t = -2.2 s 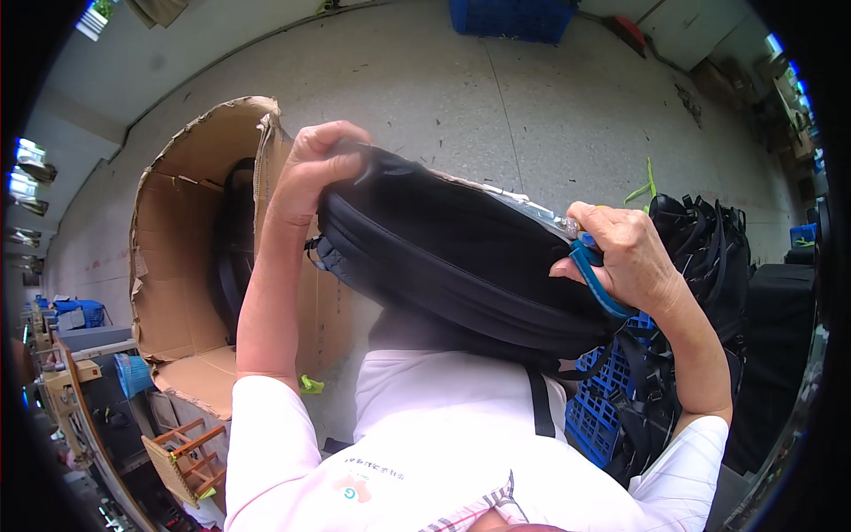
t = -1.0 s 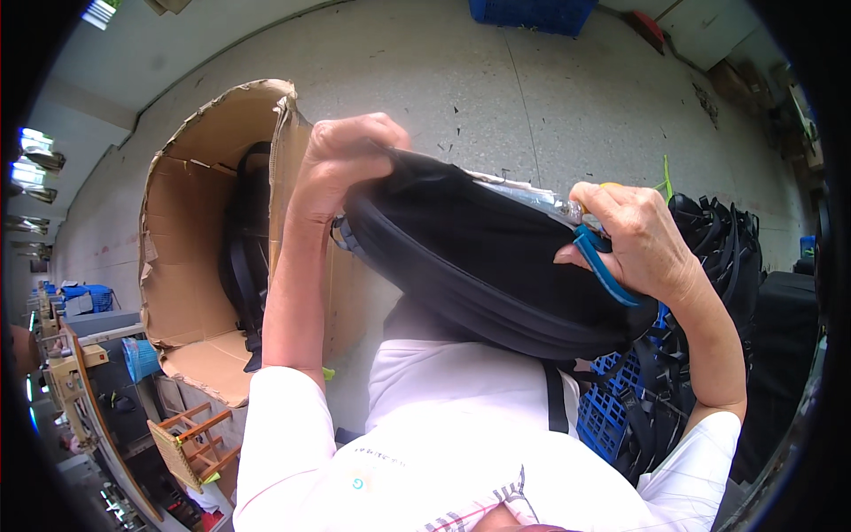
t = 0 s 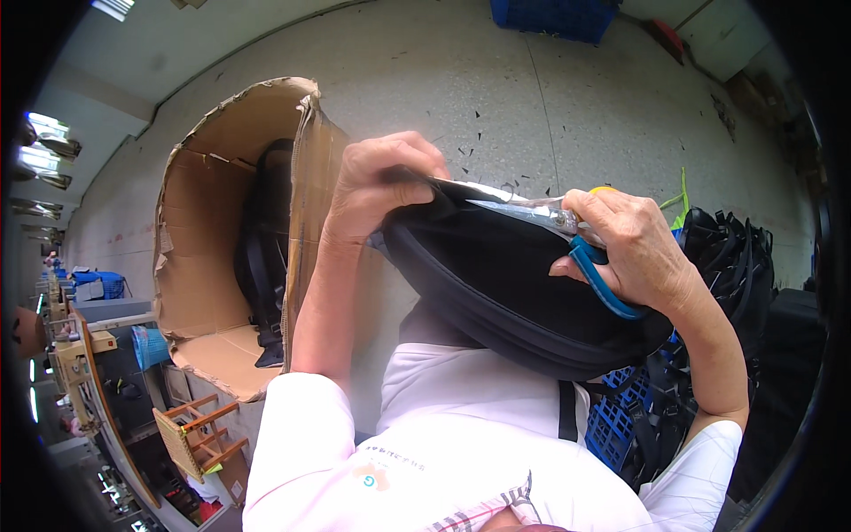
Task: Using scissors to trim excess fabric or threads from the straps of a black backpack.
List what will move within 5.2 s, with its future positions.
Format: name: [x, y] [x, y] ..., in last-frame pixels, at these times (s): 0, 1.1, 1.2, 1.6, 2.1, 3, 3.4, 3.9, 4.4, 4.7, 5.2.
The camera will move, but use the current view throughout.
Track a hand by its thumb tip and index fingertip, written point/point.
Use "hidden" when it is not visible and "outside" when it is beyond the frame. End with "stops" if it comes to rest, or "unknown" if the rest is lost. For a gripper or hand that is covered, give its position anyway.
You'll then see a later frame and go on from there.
scissors with blue and yellow handles: [561, 215] [574, 221] [574, 225] [574, 223] [553, 203] [669, 262] [674, 249] [680, 218] [723, 433] [714, 430] [724, 429]
black backpack panel with straps: [505, 273] [522, 273] [521, 277] [527, 274] [536, 282] [520, 239] [504, 253] [143, 240] hidden hidden hidden
black backpack panel with straps: hidden hidden hidden hidden hidden [745, 412] [745, 412] [745, 412] [745, 412] [763, 403] [765, 397]
left hand: [435, 202]/[439, 181] [452, 182]/[441, 175] [446, 185]/[433, 179] [464, 204]/[462, 180] [483, 213]/[481, 188] [378, 146]/[383, 135] [400, 192]/[405, 189] [144, 349]/[142, 333] [283, 175]/[266, 165] [546, 325]/[568, 301] [486, 221]/[487, 213]
right hand: [549, 275]/[569, 211] [575, 251]/[574, 216] [575, 252]/[575, 220] [566, 266]/[572, 219] [542, 267]/[558, 196] [644, 287]/[638, 243] [649, 265]/[644, 237] [657, 231]/[649, 203] [722, 396]/[725, 401] [710, 433]/[722, 428] [721, 436]/[731, 432]

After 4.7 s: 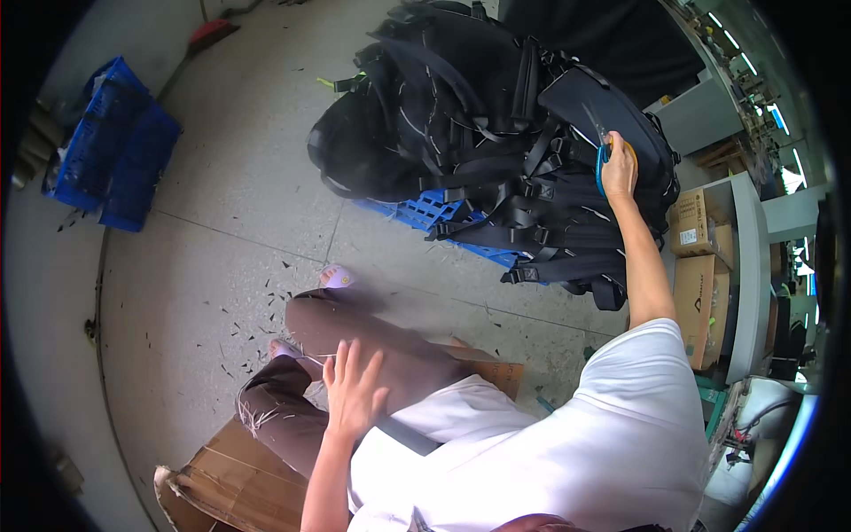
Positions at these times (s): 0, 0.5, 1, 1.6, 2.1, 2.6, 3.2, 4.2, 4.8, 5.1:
scissors with blue and yellow handles: [606, 146] [612, 128] [384, 405] [349, 510] outside [254, 319] [315, 272] [215, 333] [413, 398] [285, 354]
black backpack panel with straps: [598, 120] [592, 100] [314, 359] [346, 425] [207, 420] [195, 405] [247, 449] [260, 423] [274, 401] [282, 409]
left hand: [370, 385]/[354, 355] [278, 380]/[272, 374] [148, 315]/[150, 293] [354, 411]/[373, 368] [135, 414]/[127, 404] unknown
right hand: [607, 153]/[609, 135] [619, 134]/[620, 120] [391, 370]/[375, 367] [361, 495]/[344, 498] [298, 520]/[276, 526] [261, 399]/[221, 327] [319, 334]/[292, 300] [253, 386]/[200, 329] [414, 408]/[367, 398] [338, 419]/[275, 325]

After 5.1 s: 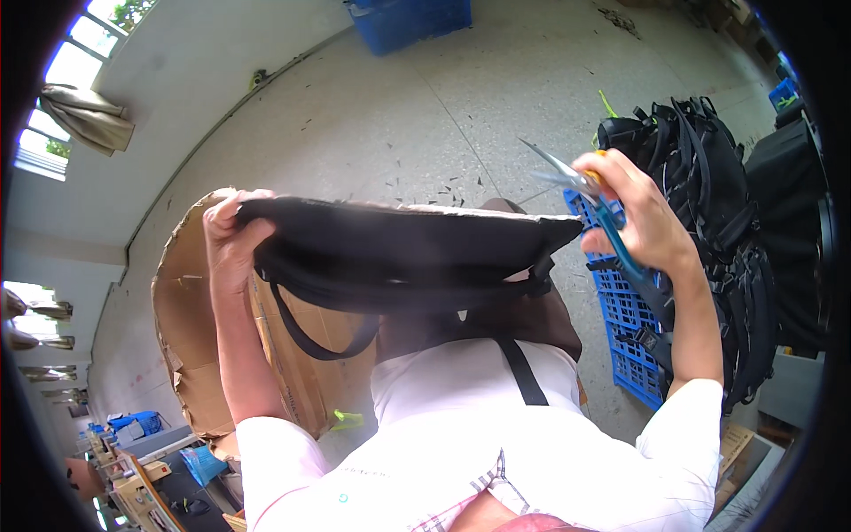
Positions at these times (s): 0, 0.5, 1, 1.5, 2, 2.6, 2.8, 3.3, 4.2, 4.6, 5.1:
scissors with blue and yellow handles: [589, 188] [599, 251] [598, 273] [591, 287] [592, 284] [583, 281] [581, 283] [571, 276] [559, 264] [549, 260] [535, 248]
black backpack panel with straps: [406, 253] [409, 292] [401, 296] [400, 293] [397, 291] [394, 290] [395, 289] [396, 283] [393, 282] [394, 277] [390, 273]
left hand: [271, 226]/[259, 201] [244, 279]/[237, 260] [221, 251]/[221, 243] [236, 226]/[236, 210] [236, 223]/[234, 203] [239, 223]/[233, 203] [240, 224]/[232, 201] [245, 220]/[238, 196] [249, 226]/[235, 202] [255, 224]/[241, 202] [262, 228]/[244, 206]
right hand: [579, 255]/[585, 172] [602, 316]/[586, 239] [595, 326]/[587, 261] [588, 337]/[585, 283] [585, 332]/[587, 275] [578, 322]/[589, 273] [577, 324]/[587, 276] [566, 317]/[575, 268] [554, 315]/[565, 249] [543, 316]/[554, 252] [532, 299]/[544, 237]

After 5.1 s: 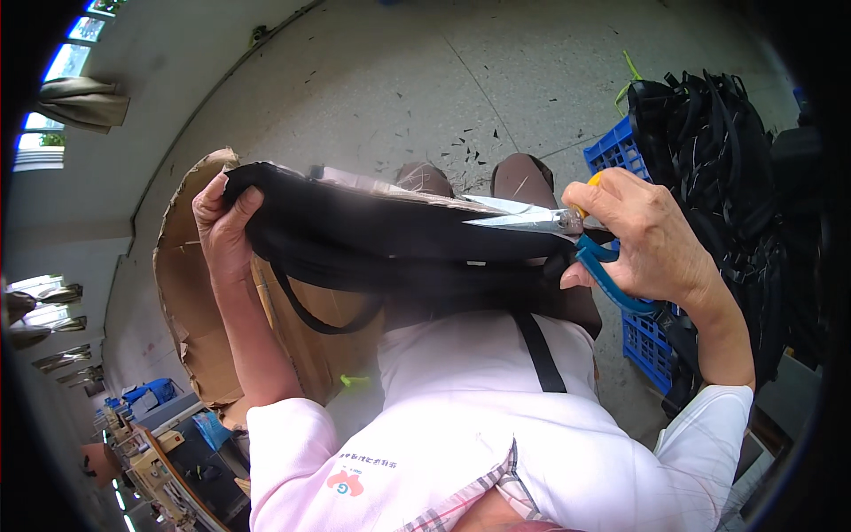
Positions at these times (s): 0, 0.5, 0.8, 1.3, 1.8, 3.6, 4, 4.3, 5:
scissors with blue and yellow handles: [569, 222] [559, 222] [541, 215] [535, 216] [541, 227] [496, 200] [491, 190] [472, 185] [489, 172]
black backpack panel with straps: [399, 239] [387, 244] [387, 241] [383, 246] [383, 256] [355, 243] [354, 245] [351, 246] [369, 227]
left hand: [252, 194]/[230, 171] [255, 197]/[242, 181] [262, 198]/[248, 180] [266, 207]/[252, 188] [259, 216]/[247, 199] [276, 205]/[263, 193] [282, 211]/[270, 197] [283, 211]/[270, 198] [295, 188]/[285, 175]
right hand: [562, 281]/[580, 210] [549, 279]/[573, 219] [531, 272]/[552, 200] [527, 282]/[543, 203] [535, 289]/[551, 222] [492, 246]/[500, 174] [493, 237]/[490, 167] [479, 232]/[471, 162] [470, 231]/[478, 161]

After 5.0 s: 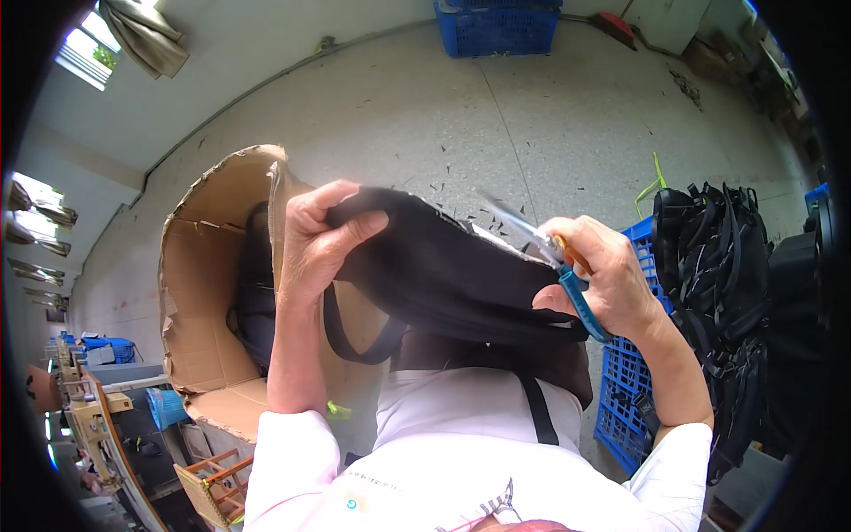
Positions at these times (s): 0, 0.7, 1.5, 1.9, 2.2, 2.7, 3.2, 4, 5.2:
scissors with blue and yellow handles: [556, 254] [615, 313] [635, 256] [635, 247] [639, 242] [662, 247] [670, 246] [736, 187] [695, 289]
black backpack panel with straps: [445, 273] [524, 253] [550, 260] [557, 262] [559, 259] [573, 265] [584, 273] [605, 210] [556, 282]
left hand: [387, 216]/[381, 201] [497, 137]/[490, 137] [549, 149]/[531, 153] [550, 152]/[537, 156] [555, 152]/[538, 156] [567, 167]/[557, 159] [579, 178]/[569, 165] [464, 172]/[465, 162] [523, 211]/[516, 201]
right hand: [529, 297]/[549, 243] [568, 331]/[591, 284] [600, 294]/[640, 261] [601, 282]/[638, 260] [606, 277]/[643, 256] [627, 288]/[663, 252] [642, 283]/[675, 257] [699, 220]/[679, 147] [660, 334]/[695, 270]

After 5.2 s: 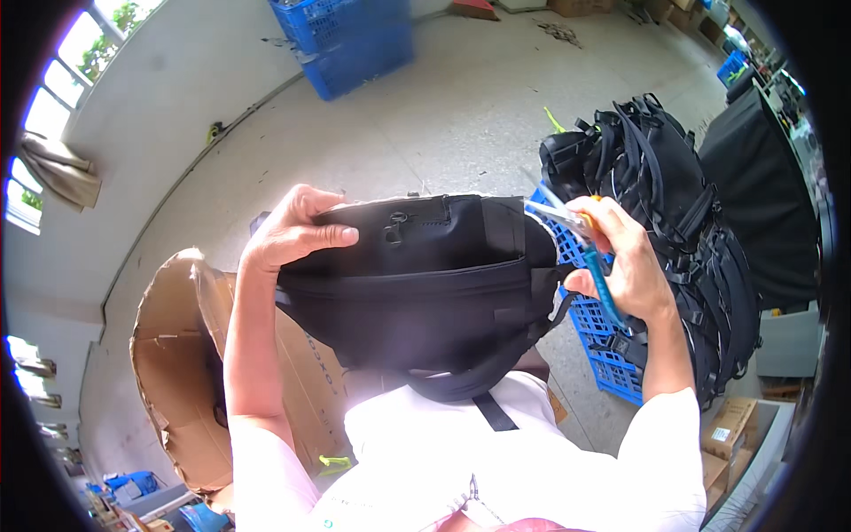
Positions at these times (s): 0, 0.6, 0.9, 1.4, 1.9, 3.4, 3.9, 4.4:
scissors with blue and yellow handles: [581, 227] [573, 237] [573, 249] [566, 248] [563, 252] [531, 244] [510, 239] [509, 236]
black backpack panel with straps: [423, 286] [429, 291] [427, 297] [424, 307] [427, 315] [415, 322] stops
left hand: [359, 239]/[359, 230] [366, 260]/[367, 240] [366, 271]/[365, 249] [369, 279]/[369, 258] [375, 287]/[377, 267] [396, 289]/[395, 267] stops
right hand: [557, 289]/[576, 208] [560, 293]/[576, 224] [561, 294]/[579, 242] [561, 293]/[577, 238] [560, 300]/[568, 236] [535, 290]/[538, 227] [518, 278]/[515, 215] [515, 272]/[513, 216]

